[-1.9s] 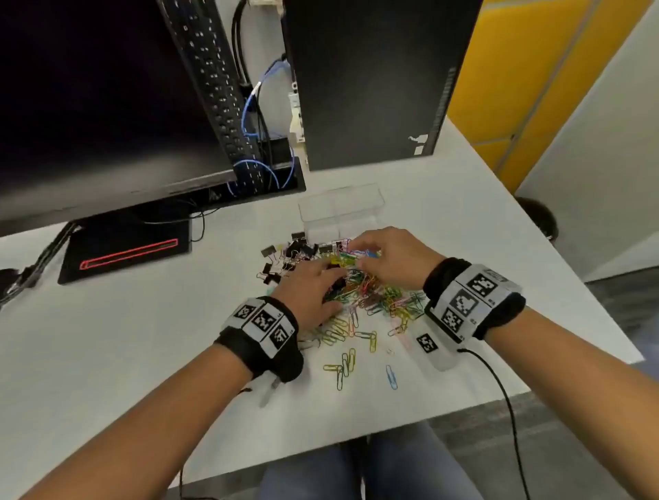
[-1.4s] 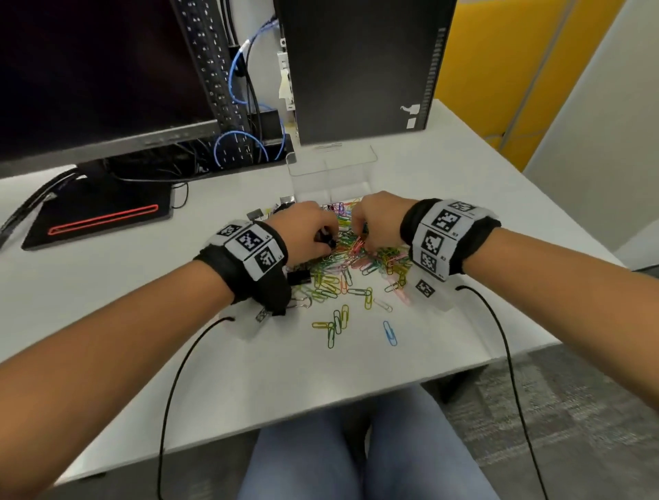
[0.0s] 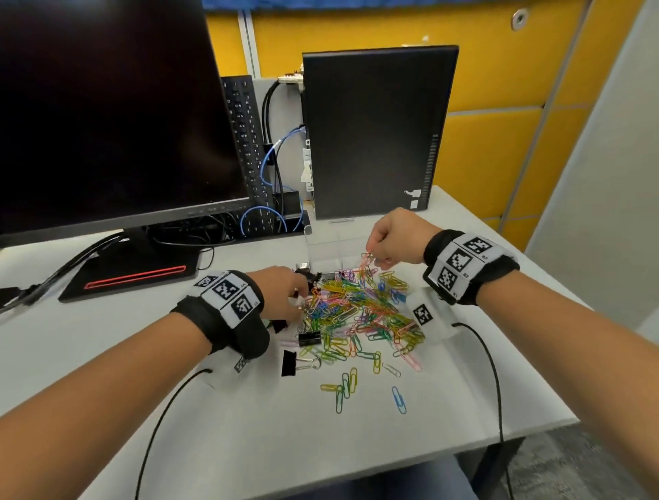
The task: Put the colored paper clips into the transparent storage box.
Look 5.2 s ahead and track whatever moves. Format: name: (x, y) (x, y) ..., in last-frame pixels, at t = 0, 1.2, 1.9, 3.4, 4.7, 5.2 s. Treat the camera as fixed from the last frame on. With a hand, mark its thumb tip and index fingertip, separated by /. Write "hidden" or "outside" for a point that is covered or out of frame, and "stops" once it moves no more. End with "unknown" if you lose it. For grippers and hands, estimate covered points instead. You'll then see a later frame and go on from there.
bunch of pink and yellow paper clips: (366, 264) (365, 241) (370, 248) hidden hidden hidden
bunch of purple and white paper clips: hidden (337, 250) (354, 231) hidden hidden hidden
small bunch of pale paper clips: hidden hidden hidden (364, 293) (356, 234) hidden
left hand: (302, 311)/(306, 291) (344, 251)/(343, 249) (358, 228)/(353, 220) (354, 288)/(353, 283) (331, 246)/(341, 244) (347, 273)/(351, 267)
right hand: (377, 249)/(374, 255) (372, 223)/(365, 225) (373, 239)/(366, 233) (381, 295)/(371, 297) (362, 231)/(358, 230) (382, 266)/(376, 271)

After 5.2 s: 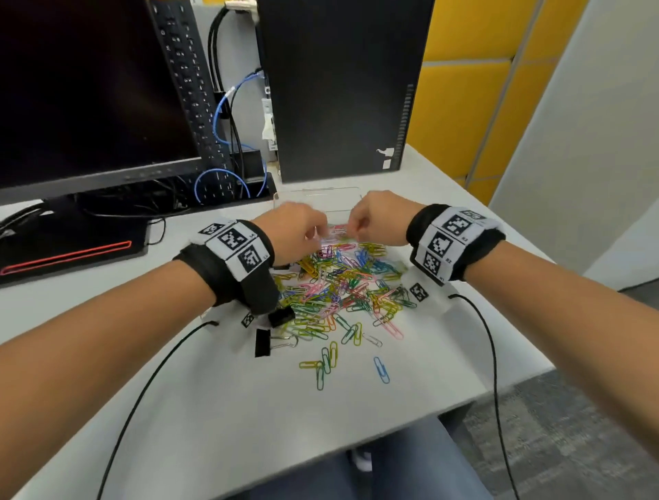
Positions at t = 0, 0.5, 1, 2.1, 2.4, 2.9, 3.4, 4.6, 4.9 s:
bunch of blue and white paper clips: hidden hidden (364, 271) (342, 192) hidden hidden hidden hidden hidden
bunch of linked pale paper clips: hidden hidden hidden hidden hidden hidden (334, 267) (333, 197) hidden
bunch of yellow and green paper clips: hidden hidden hidden hidden hidden hidden (364, 279) (356, 182) (348, 190)
left hand: (320, 240)/(325, 233) (332, 310)/(331, 293) (340, 231)/(334, 222) (318, 212)/(319, 207) (328, 236)/(327, 230) (335, 314)/(343, 282) (334, 269)/(333, 259) (332, 176)/(331, 174) (332, 203)/(337, 206)
right hand: (358, 231)/(351, 236) (362, 284)/(354, 270) (365, 267)/(358, 266) (340, 177)/(336, 175) (352, 189)/(348, 190) (368, 311)/(353, 276) (371, 271)/(363, 273) (357, 168)/(351, 164) (346, 174)/(341, 171)

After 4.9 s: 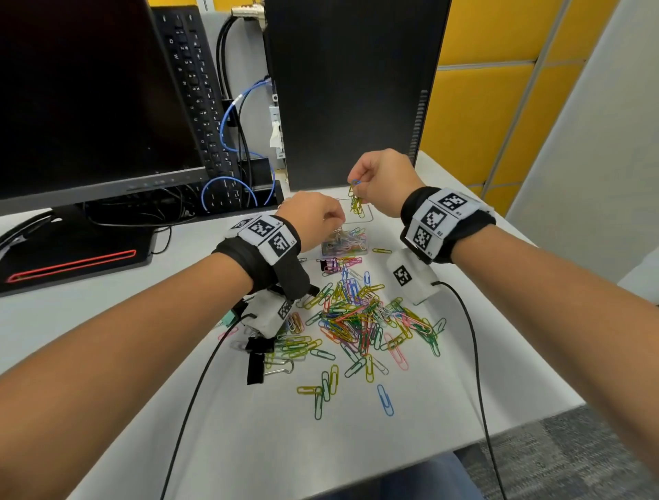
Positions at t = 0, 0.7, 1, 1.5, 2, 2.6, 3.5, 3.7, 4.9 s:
bunch of yellow and pink paper clips: hidden hidden hidden (342, 288) (344, 196) hidden hidden hidden hidden
small bunch of green and yellow paper clips: hidden hidden hidden (364, 305) (385, 267) (354, 203) hidden hidden hidden
bunch of blue and green paper clips: hidden hidden hidden hidden hidden hidden (359, 299) (358, 305) (362, 184)
left hand: (338, 216)/(344, 219) (353, 320)/(362, 283) (348, 343)/(360, 312) (342, 294)/(345, 279) (335, 200)/(337, 195) (335, 214)/(338, 206) (339, 369)/(350, 324) (339, 346)/(341, 334) (340, 211)/(341, 215)
right hand: (354, 186)/(349, 182) (390, 228)/(386, 233) (371, 275)/(366, 276) (371, 306)/(362, 297) (371, 250)/(365, 247) (353, 183)/(349, 179) (358, 323)/(346, 297) (361, 310)/(352, 296) (364, 186)/(361, 185)

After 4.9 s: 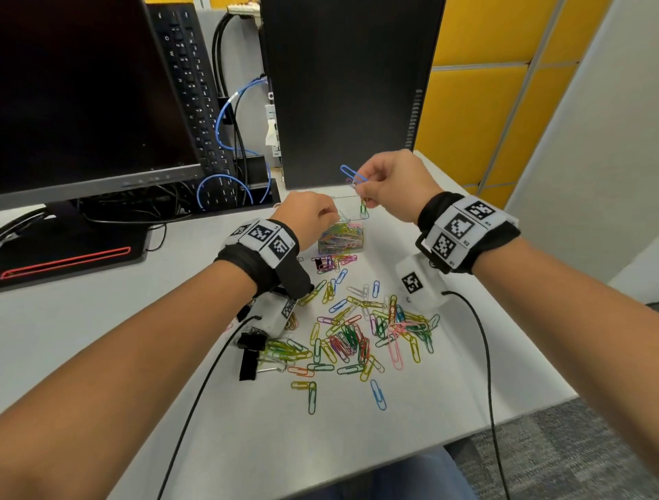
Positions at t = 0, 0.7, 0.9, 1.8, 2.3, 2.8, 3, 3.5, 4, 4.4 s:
bunch of yellow and dark paper clips: hidden hidden hidden hidden hidden hidden hidden (335, 290) (331, 193) hidden
small bunch of yellow paper clips: hidden hidden hidden hidden hidden hidden hidden hidden (356, 297) (354, 250)
left hand: (335, 209)/(335, 213) (312, 222)/(319, 220) (313, 220)/(319, 218) (310, 218)/(316, 217) (310, 227)/(318, 218) (344, 357)/(344, 321) (340, 342)/(337, 324) (325, 281)/(332, 285) (321, 185)/(327, 185) (319, 201)/(334, 207)
right hand: (358, 184)/(355, 182) (341, 210)/(338, 221) (341, 218)/(350, 231) (339, 221)/(339, 228) (351, 263)/(331, 263) (352, 284)/(340, 282) (355, 305)/(355, 286) (362, 306)/(359, 296) (362, 302)/(357, 297) (365, 252)/(362, 251)

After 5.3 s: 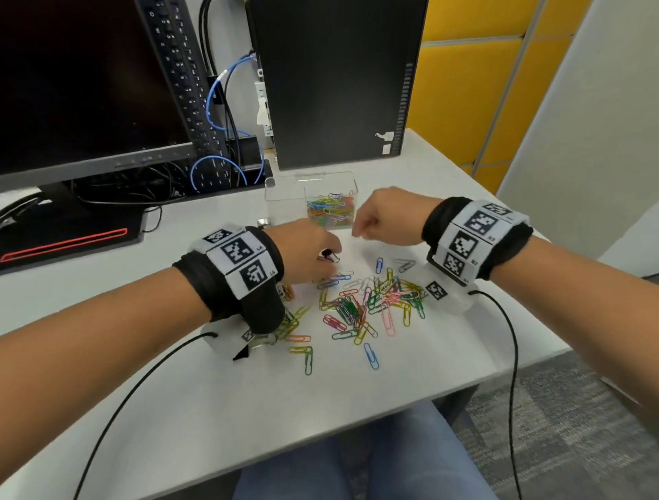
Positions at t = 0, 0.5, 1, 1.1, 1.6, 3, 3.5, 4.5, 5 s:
small bunch of pink paper clips: hidden hidden (364, 274) (364, 271) (360, 246) hidden hidden hidden hidden
left hand: (337, 264)/(342, 245) (344, 312)/(344, 293) (335, 282)/(337, 279) (330, 264)/(333, 262) (318, 173)/(319, 174) (317, 210)/(319, 203) (349, 320)/(344, 287) (328, 297)/(335, 298) (331, 225)/(342, 224)
right hand: (363, 226)/(354, 232) (389, 304)/(371, 278) (364, 275)/(362, 272) (363, 271)/(361, 269) (357, 246)/(355, 247) (363, 207)/(361, 218) (359, 282)/(368, 281) (364, 284)/(359, 276) (374, 276)/(369, 274)

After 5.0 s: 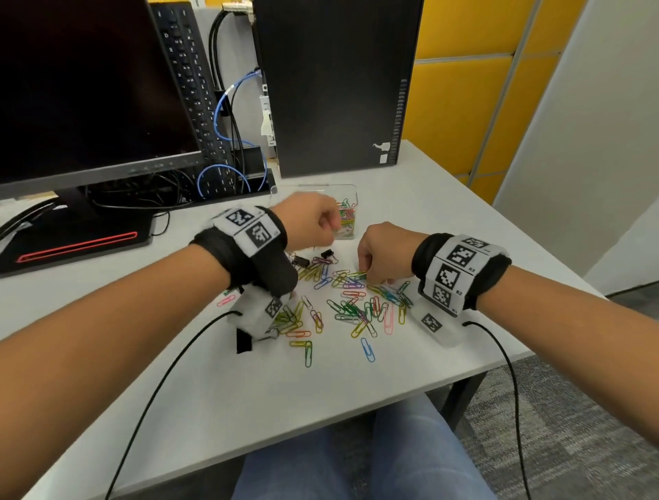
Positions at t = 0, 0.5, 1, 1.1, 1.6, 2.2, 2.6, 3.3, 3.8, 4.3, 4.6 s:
small bunch of colored paper clips: (339, 213) (333, 191) hidden hidden hidden hidden hidden hidden hidden hidden hidden
bunch of green and white paper clips: (361, 275) (355, 209) (335, 199) hidden hidden hidden hidden hidden hidden hidden hidden
small bunch of colored paper clips: hidden hidden hidden hidden hidden (288, 286) (299, 230) hidden hidden hidden hidden
bunch of green, yellow and red paper clips: hidden hidden hidden hidden hidden (334, 282) (348, 275) (347, 226) (337, 185) hidden hidden
left hand: (330, 229)/(341, 228) (327, 185)/(330, 181) (316, 198)/(321, 197) (316, 208)/(321, 200) (296, 263)/(306, 267) (284, 285)/(283, 282) (306, 227)/(298, 230) (316, 190)/(324, 191) (311, 200)/(314, 206) (313, 241)/(312, 244) (323, 302)/(322, 293)
right hand: (371, 277)/(367, 276) (367, 213)/(365, 215) (342, 188)/(334, 188) (341, 190)/(332, 186) (344, 263)/(338, 267) (344, 277)/(339, 278) (347, 265)/(342, 261) (348, 220)/(346, 216) (336, 173)/(331, 175) (345, 224)/(339, 233) (370, 266)/(358, 273)

